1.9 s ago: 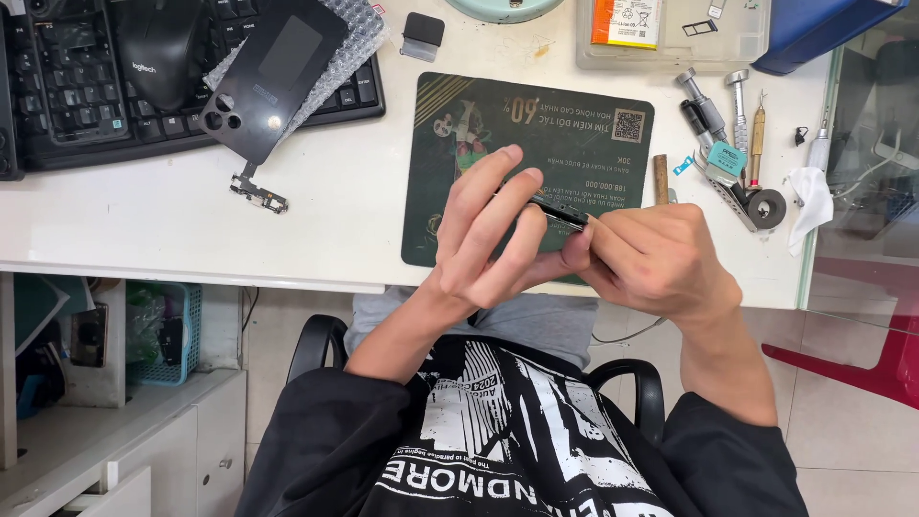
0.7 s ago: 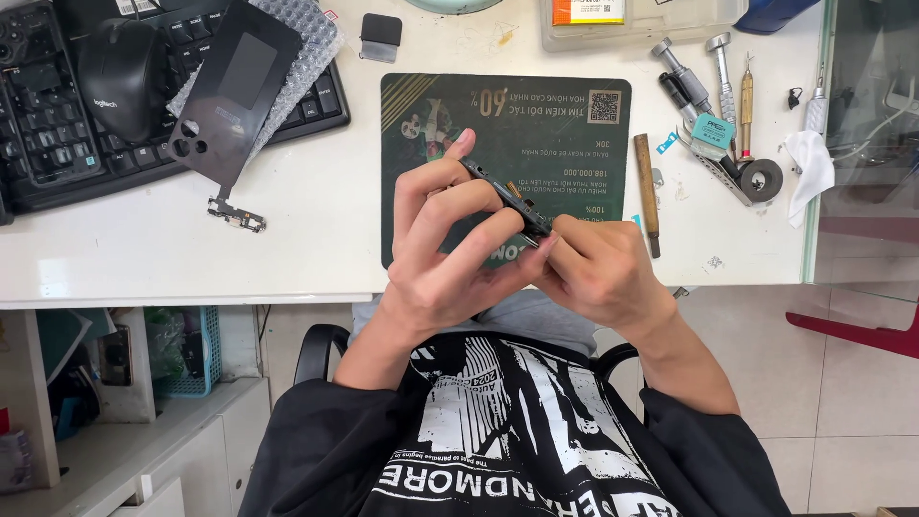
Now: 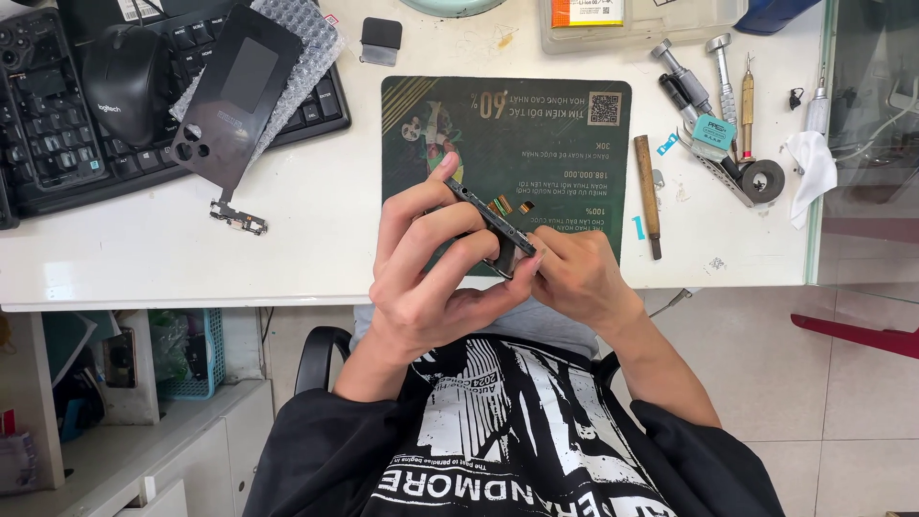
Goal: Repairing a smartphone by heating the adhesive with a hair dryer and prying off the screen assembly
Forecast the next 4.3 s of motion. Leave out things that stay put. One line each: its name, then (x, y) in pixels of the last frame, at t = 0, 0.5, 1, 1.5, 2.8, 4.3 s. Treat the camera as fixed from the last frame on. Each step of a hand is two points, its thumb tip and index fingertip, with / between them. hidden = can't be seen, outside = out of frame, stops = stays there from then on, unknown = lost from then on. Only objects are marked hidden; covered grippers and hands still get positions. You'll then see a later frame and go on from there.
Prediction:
phone mid-frame chassis: (491, 218) (489, 230) (490, 223) (500, 186) (471, 223) (478, 231)
phone screen assembly: (488, 240) (485, 260) (491, 261) (496, 213) (468, 267) (475, 286)
left hand: (532, 245)/(493, 244) (539, 262)/(490, 257) (544, 266)/(497, 263) (560, 205)/(511, 218) (520, 249)/(473, 269) (499, 267)/(478, 255)
right hand: (528, 246)/(546, 264) (531, 249)/(542, 268) (532, 248)/(530, 239) (535, 238)/(539, 251) (538, 243)/(533, 260) (527, 256)/(525, 196)

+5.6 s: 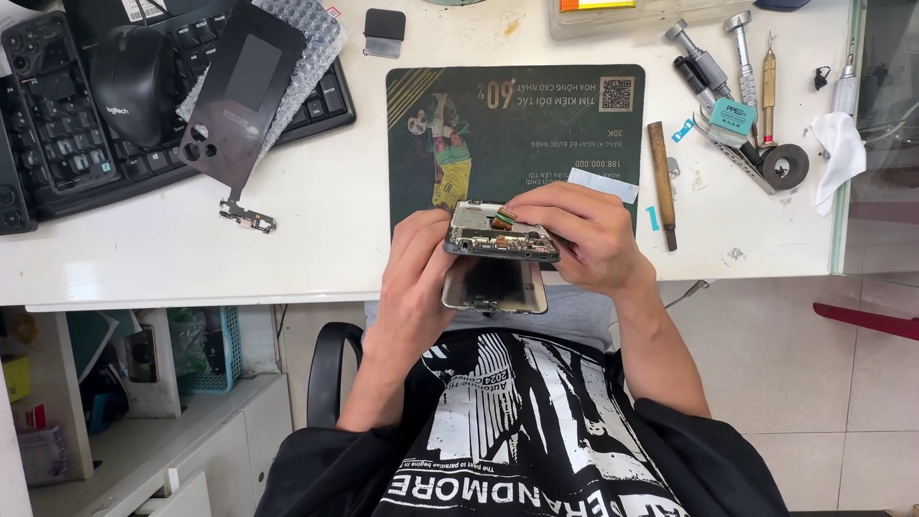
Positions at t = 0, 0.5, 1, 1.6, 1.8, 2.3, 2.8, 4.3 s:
phone mid-frame chassis: (500, 233) (502, 249) (507, 248) (507, 266) (510, 285) (512, 284) (529, 256) (546, 236)
phone screen assembly: (494, 281) (501, 308) (505, 310) (508, 334) (513, 332) (526, 326) (540, 321) (537, 288)
left hand: (467, 237)/(474, 235) (462, 256)/(473, 263) (466, 260)/(472, 267) (472, 269)/(474, 278) (478, 283)/(483, 292) (470, 292)/(470, 297) (472, 268)/(482, 263) (516, 245)/(518, 259)
right hand: (533, 212)/(513, 228) (531, 220)/(509, 234) (533, 215)/(513, 230) (529, 234)/(511, 243) (535, 254)/(518, 260) (536, 256)/(518, 263) (540, 232)/(530, 233) (542, 232)/(536, 228)

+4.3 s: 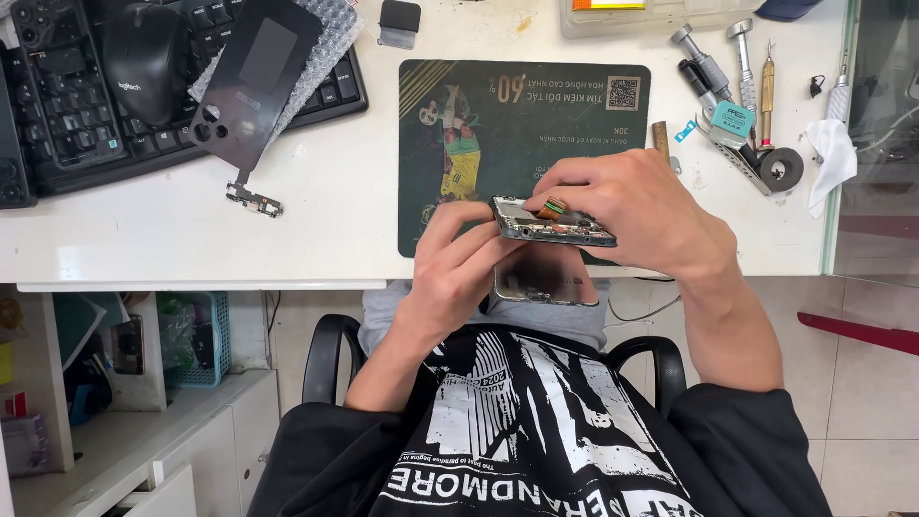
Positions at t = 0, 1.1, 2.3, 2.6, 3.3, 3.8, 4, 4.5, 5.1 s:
phone mid-frame chassis: (553, 223) (595, 170) (638, 114) (648, 120) (738, 127) (740, 146) (742, 161) (689, 162) (721, 154)
phone screen assembly: (543, 273) (535, 274) (505, 275) (510, 283) (385, 276) (486, 256) (515, 229) (443, 254) (160, 460)
left hand: (524, 230)/(525, 244) (529, 261)/(531, 266) (436, 258)/(481, 221) (523, 273)/(488, 288) (392, 276)/(390, 255) (521, 277)/(506, 234) (544, 253)/(534, 204) (467, 278)/(470, 231) (164, 436)/(158, 426)
right hand: (548, 220)/(543, 215) (569, 183)/(586, 201) (618, 130)/(620, 104) (625, 132)/(628, 118) (739, 131)/(746, 119) (735, 147)/(742, 135) (740, 158)/(748, 144) (677, 167)/(680, 158) (708, 152)/(721, 134)

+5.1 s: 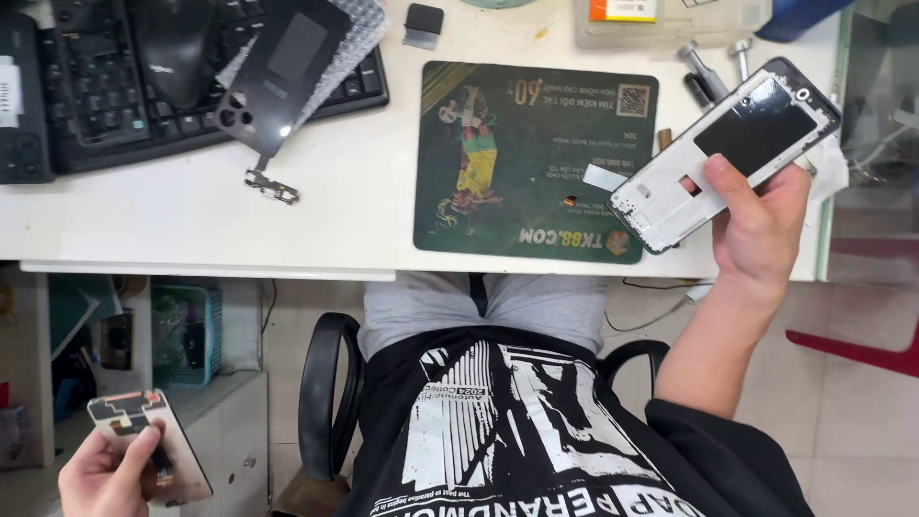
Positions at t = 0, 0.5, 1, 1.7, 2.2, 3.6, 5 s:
phone mid-frame chassis: (724, 155) (743, 175) (719, 171) (712, 183) (566, 197) (537, 192) (529, 198)
phone screen assembly: (149, 447) (513, 243) (520, 227) (525, 230) (238, 283) (285, 394) (238, 360)
left hand: (156, 422)/(150, 412) (550, 266)/(545, 231) (561, 239)/(545, 214) (561, 252)/(565, 213) (257, 270)/(249, 249) (286, 368)/(270, 377) (218, 353)/(226, 360)
right hand: (712, 153)/(723, 137) (733, 176)/(741, 167) (710, 171)/(718, 155) (701, 182)/(709, 167) (563, 201)/(571, 176) (551, 181)/(550, 152) (525, 234)/(549, 159)

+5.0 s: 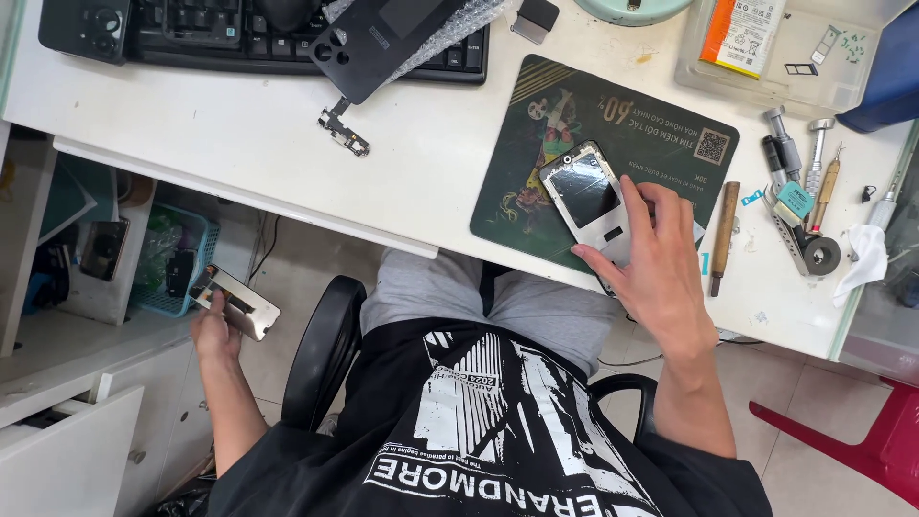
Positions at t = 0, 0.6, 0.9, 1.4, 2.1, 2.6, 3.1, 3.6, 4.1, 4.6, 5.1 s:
phone screen assembly: (234, 302) (189, 123) (193, 124) (199, 125) (208, 126) (228, 154) (206, 121) (523, 193) (581, 212) (579, 215) (553, 204)
left hand: (216, 289)/(221, 298) (160, 94)/(142, 137) (171, 136)/(156, 146) (186, 151)/(160, 146) (188, 157)/(222, 100) (229, 196)/(261, 144) (178, 150)/(244, 117) (504, 178)/(476, 198) (563, 213)/(572, 205) (587, 225)/(609, 201) (589, 224)/(596, 211)
right hand: (579, 246)/(626, 180) (578, 240)/(623, 172) (579, 241)/(624, 171) (581, 240)/(627, 177) (584, 241)/(628, 181) (586, 244)/(628, 184) (586, 241)/(627, 181) (665, 183)/(675, 151) (665, 185)/(646, 177) (681, 241)/(676, 240) (681, 264)/(669, 268)

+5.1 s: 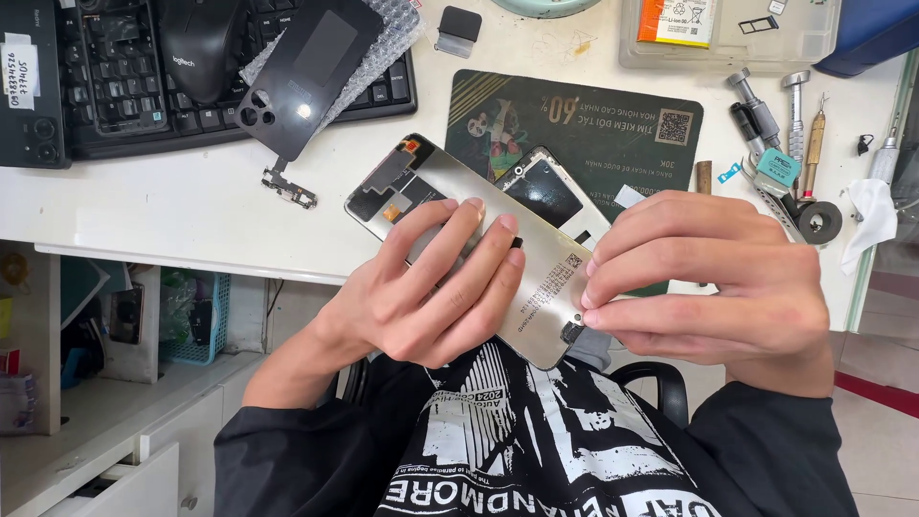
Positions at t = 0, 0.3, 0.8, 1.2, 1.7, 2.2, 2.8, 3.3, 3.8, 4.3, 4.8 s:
phone screen assembly: (474, 250) (463, 250) (465, 247) (461, 250) (475, 255) (489, 253) (497, 266) (493, 255) stops
left hand: (505, 273)/(510, 258) (506, 284)/(511, 269) (521, 288)/(525, 268) (517, 285)/(520, 268) (521, 295)/(525, 272) (510, 279)/(514, 262) (510, 278)/(517, 269) (520, 271)/(523, 264) (526, 284)/(523, 273) (524, 291)/(532, 272) (516, 283)/(529, 267)
right hand: (597, 310)/(591, 310) (592, 318)/(598, 313) (573, 326)/(565, 335) (586, 320)/(589, 311) (575, 319)/(583, 328) (649, 304)/(625, 308) (619, 333)/(608, 319) (598, 348)/(595, 326) (594, 352)/(588, 324) (581, 352)/(580, 339) (577, 339)/(595, 335)

